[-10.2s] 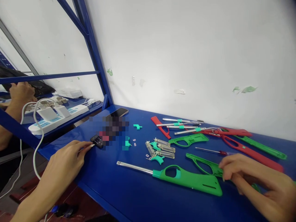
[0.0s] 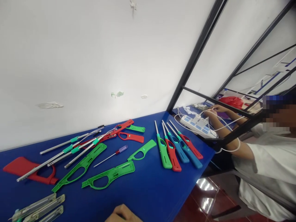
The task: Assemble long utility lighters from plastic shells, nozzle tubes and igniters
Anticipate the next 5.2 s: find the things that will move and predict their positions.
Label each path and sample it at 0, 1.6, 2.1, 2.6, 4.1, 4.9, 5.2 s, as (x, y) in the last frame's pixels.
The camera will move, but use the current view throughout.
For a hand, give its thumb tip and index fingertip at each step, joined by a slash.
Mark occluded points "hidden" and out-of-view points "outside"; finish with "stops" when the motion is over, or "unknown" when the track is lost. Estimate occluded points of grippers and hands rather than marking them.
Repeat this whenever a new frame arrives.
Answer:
metal nozzle tube with teal collar and wires: (86, 151) (86, 151) (86, 152) (71, 143) (92, 128) (98, 125) (98, 125)
red plastic shell half: (120, 128) (120, 128) (120, 128) (120, 128) (113, 142) (110, 147) (108, 147)

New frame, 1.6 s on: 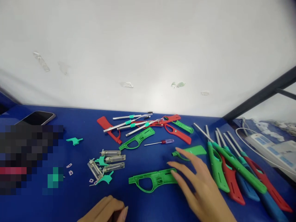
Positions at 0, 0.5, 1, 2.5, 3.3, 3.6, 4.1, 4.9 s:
metal nozzle tube with teal collar and wires: (140, 128) (139, 128) (135, 117) (153, 110) (158, 108) (159, 109) (164, 110) (171, 119)
red plastic shell half: (167, 120) (167, 120) (167, 120) (155, 128) (151, 132) (149, 131) (148, 130) (144, 129)
right hand: (177, 174)/(169, 163) (154, 124)/(151, 123) (153, 113)/(153, 114) (156, 124)/(156, 120) (159, 124)/(157, 121) (158, 125)/(156, 122) (157, 126)/(155, 122) (153, 132)/(152, 128)

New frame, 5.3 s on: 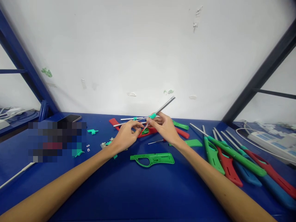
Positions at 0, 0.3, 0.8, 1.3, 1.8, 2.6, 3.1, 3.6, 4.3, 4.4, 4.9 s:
metal nozzle tube with teal collar and wires: (160, 110) (161, 108) (161, 108) (162, 108) (161, 110) (161, 107) (160, 108) (160, 109) (163, 109) (163, 109) (166, 106)
red plastic shell half: (148, 133) (150, 132) (155, 136) (156, 139) (156, 139) (156, 140) (156, 140) (156, 140) (157, 140) (157, 140) (154, 136)
left hand: (145, 128)/(143, 127) (147, 130)/(145, 127) (148, 131)/(147, 129) (149, 132)/(148, 128) (150, 133)/(149, 130) (149, 132)/(148, 127) (149, 133)/(147, 133) (149, 134)/(147, 132) (149, 134)/(147, 132) (149, 134)/(147, 133) (149, 130)/(148, 126)
right hand: (147, 119)/(148, 118) (147, 118)/(149, 117) (148, 117)/(150, 119) (149, 116)/(150, 118) (150, 117)/(150, 118) (149, 116)/(149, 117) (149, 117)/(151, 119) (147, 119)/(149, 120) (151, 117)/(151, 118) (150, 117)/(150, 119) (153, 114)/(151, 115)

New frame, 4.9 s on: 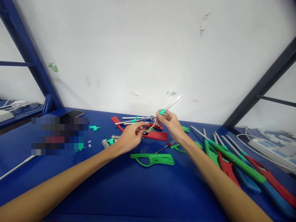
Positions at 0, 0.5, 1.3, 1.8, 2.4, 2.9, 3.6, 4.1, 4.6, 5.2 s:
metal nozzle tube with teal collar and wires: (169, 107) (170, 105) (167, 115) (145, 139) (145, 143) (139, 149) (139, 150) (135, 156) (130, 150) (126, 155)
left hand: (150, 130)/(150, 126) (152, 131)/(151, 127) (138, 159)/(150, 154) (130, 148)/(140, 150) (128, 141)/(133, 135) (134, 153)/(139, 145) (125, 151)/(133, 148) (121, 163)/(138, 157) (132, 152)/(134, 151) (127, 156)/(131, 153)
right hand: (155, 114)/(154, 115) (155, 111)/(154, 113) (158, 122)/(159, 126) (155, 153)/(155, 162) (156, 151)/(155, 157) (152, 157)/(152, 160) (151, 154)/(152, 157) (149, 151)/(147, 153) (150, 151)/(149, 149) (152, 151)/(146, 159)

